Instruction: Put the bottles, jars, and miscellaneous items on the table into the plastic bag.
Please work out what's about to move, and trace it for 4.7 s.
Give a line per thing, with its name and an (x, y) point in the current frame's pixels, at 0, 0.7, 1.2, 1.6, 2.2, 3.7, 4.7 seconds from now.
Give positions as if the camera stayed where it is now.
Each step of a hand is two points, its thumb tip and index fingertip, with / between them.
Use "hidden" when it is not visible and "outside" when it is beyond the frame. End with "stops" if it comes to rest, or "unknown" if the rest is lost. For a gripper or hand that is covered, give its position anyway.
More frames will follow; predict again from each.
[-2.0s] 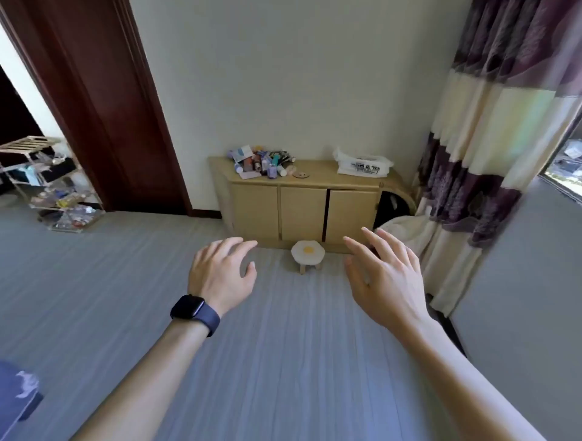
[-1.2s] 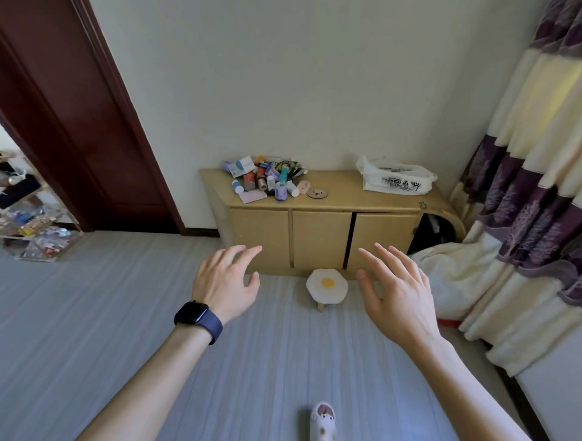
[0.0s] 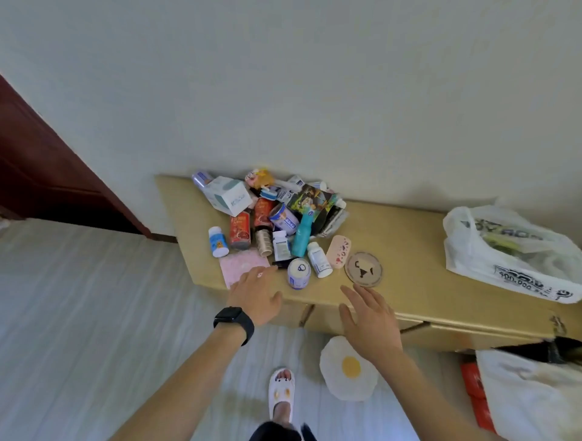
purple drink can: (298, 274) (298, 278) (301, 282) (424, 249) (502, 238) (482, 243) (482, 243)
white pill bottle: (319, 260) (314, 263) (338, 275) (501, 266) (546, 246) (502, 247) (502, 247)
pink patterned case: (338, 251) (338, 251) (338, 251) (338, 251) (338, 251) (338, 251) (436, 267)
left hand: (278, 290)/(274, 265) (301, 284)/(295, 262) (314, 284)/(298, 274) (432, 255)/(425, 242) (517, 245)/(495, 228) (339, 296)/(325, 274) (371, 271)/(348, 258)
right hand: (344, 306)/(344, 287) (316, 274)/(326, 268) (332, 284)/(338, 285) (503, 276)/(492, 265) (538, 247)/(546, 239) (372, 268)/(370, 253) (417, 265)/(447, 250)

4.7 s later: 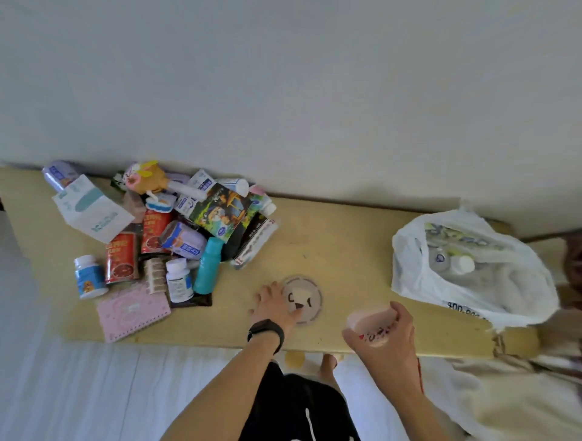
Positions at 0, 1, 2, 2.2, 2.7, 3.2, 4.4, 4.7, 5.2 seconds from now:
pink patterned case: (373, 326) hidden (471, 284) stops
round bear-face coaster: (301, 299) (374, 258) (504, 299) (467, 290) (442, 299) stops
teal bottle: (208, 266) (208, 266) (208, 266) (208, 266) (208, 266) (208, 266) (229, 276) (287, 300) (311, 309)
white bottle with blue-marked label: (179, 280) (179, 280) (179, 280) (179, 280) (179, 280) (179, 280) (182, 271) (196, 282) (222, 301)
left hand: (300, 308)/(275, 284) (393, 263)/(390, 264) (450, 309)/(448, 299) (450, 312)/(451, 310) (456, 313)/(460, 299) (317, 325)/(312, 297) (181, 279)/(161, 266) (198, 275)/(173, 256) (237, 300)/(214, 288)
right hand: (346, 334)/(390, 302) (471, 280)/(503, 271) (526, 301)/(518, 304) (492, 290)/(483, 296) (494, 310)/(482, 299) (397, 332)/(385, 316) (217, 267)/(227, 255) (273, 311)/(277, 293) (309, 318)/(320, 303)

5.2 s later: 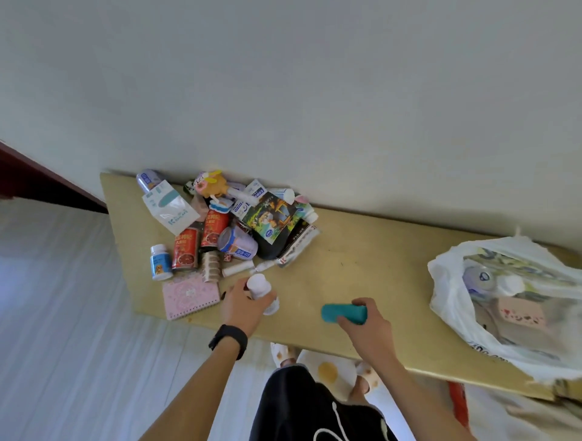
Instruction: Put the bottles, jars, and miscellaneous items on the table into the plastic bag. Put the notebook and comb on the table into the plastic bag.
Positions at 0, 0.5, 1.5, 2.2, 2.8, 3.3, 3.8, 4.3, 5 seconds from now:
teal bottle: (344, 314) (551, 344) (535, 337) stops
white bottle with blue-marked label: (263, 294) (400, 319) (532, 343) (492, 317) stops
white pen-shaped tube: (265, 266) (265, 266) (265, 266) (265, 266) (265, 266) (328, 315) (329, 311) (364, 325) (557, 337)
purple drink can: (237, 243) (237, 243) (237, 243) (237, 243) (237, 243) (237, 243) (255, 272) (258, 274) (466, 338)
left hand: (277, 291)/(257, 280) (420, 319)/(404, 304) (535, 339)/(516, 340) (476, 338)/(483, 328) (354, 354)/(340, 322) (254, 323)/(234, 297) (257, 283)/(248, 261) (268, 273)/(253, 261) (485, 339)/(460, 317)
right hand: (341, 317)/(352, 305) (577, 348)/outside (544, 354)/(536, 352) (517, 340)/(516, 317) (427, 358)/(412, 339) (337, 336)/(318, 328) (327, 309)/(325, 302) (360, 320)/(361, 319) (556, 344)/(545, 341)

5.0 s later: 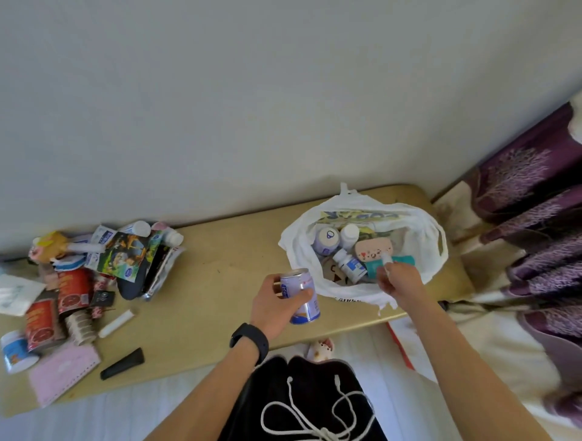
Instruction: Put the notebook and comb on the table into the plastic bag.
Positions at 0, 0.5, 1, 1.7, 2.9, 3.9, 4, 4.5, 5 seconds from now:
white pen-shaped tube: (387, 261) (367, 242) stops
purple drink can: (300, 296) (345, 293) (382, 288) (334, 274) hidden hidden (338, 272) stops
pink spiral notebook: (64, 371) (64, 371) (64, 371) (64, 371) (64, 371) (51, 390) (75, 374) (297, 277) (355, 273)
black folding comb: (123, 364) (123, 364) (123, 364) (123, 364) (104, 373) (174, 346) (192, 339) (373, 272) (403, 238)
left hand: (309, 291)/(292, 280) (359, 288)/(339, 273) (384, 302)/(364, 273) (319, 296)/(318, 291) (45, 401)/(28, 406) (22, 423)/(39, 423) (41, 411)/(64, 407) (278, 295)/(278, 304) (343, 270)/(340, 280)
right hand: (384, 267)/(381, 268) (368, 277)/(362, 276) (389, 282)/(385, 283) (334, 284)/(339, 255) (87, 389)/(86, 368) (143, 356)/(146, 354) (166, 348)/(165, 345) (379, 278)/(372, 286) (396, 253)/(394, 251)

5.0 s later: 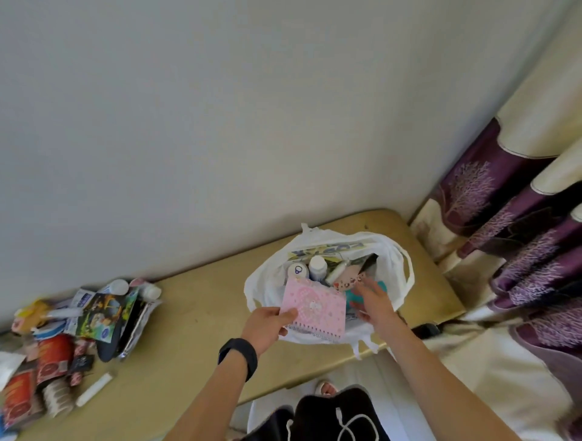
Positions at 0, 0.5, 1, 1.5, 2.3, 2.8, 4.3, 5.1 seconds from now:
pink spiral notebook: (315, 308) (360, 299) (344, 290) stops
small white stick tube: (95, 389) (95, 389) (95, 389) (95, 389) (87, 394) (136, 407) (323, 321) hidden
beige hair claw clip: (58, 397) (58, 397) (58, 397) (58, 397) (58, 397) (54, 395) (253, 325) (306, 280)
left hand: (296, 308)/(295, 318) (321, 342)/(313, 308) (304, 344)/(313, 325) (213, 370)/(199, 340) outside (65, 408)/(62, 384) (260, 333)/(249, 307) (268, 328)/(286, 305)
right hand: (354, 283)/(355, 280) (379, 299)/(386, 298) (357, 308)/(352, 288) (257, 366)/(249, 351) (76, 404)/(73, 389) (114, 418)/(129, 401) (329, 315)/(330, 310) (299, 283)/(308, 272)

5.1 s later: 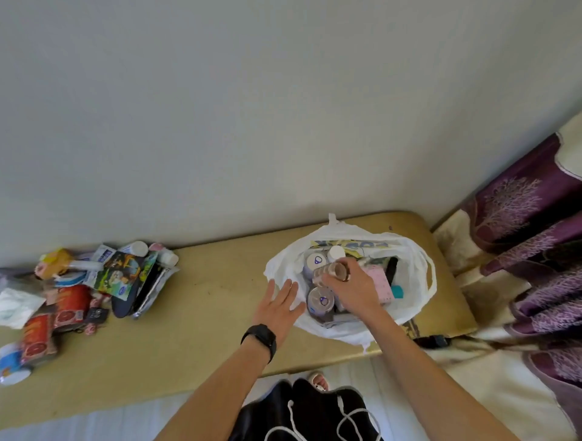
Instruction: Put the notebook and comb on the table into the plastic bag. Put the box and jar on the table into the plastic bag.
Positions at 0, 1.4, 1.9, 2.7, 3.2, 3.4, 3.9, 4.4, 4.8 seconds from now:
beige hair claw clip: (331, 272) (305, 283) stops
round black-backed cork coaster: (125, 305) (125, 305) (125, 305) (102, 333) (117, 346) (143, 340) (352, 293) (352, 288) (352, 288)
blue-label bottle with white cap: (12, 364) (12, 364) (12, 364) (8, 357) (37, 415) (86, 402) (229, 335) (317, 355) (381, 303)
left hand: (285, 313)/(304, 293) (182, 374)/(183, 336) (88, 413)/(82, 387) (15, 358)/(1, 360) (46, 413)/(43, 418) (93, 400)/(89, 401) (233, 335)/(224, 326) (328, 374)/(315, 334) (315, 335)/(322, 304)
right hand: (324, 274)/(334, 265) (220, 354)/(220, 342) (117, 330)/(134, 307) (112, 330)/(108, 334) (127, 341)/(128, 334) (155, 333)/(159, 326) (365, 298)/(361, 293) (319, 341)/(317, 354) (380, 298)/(391, 300)

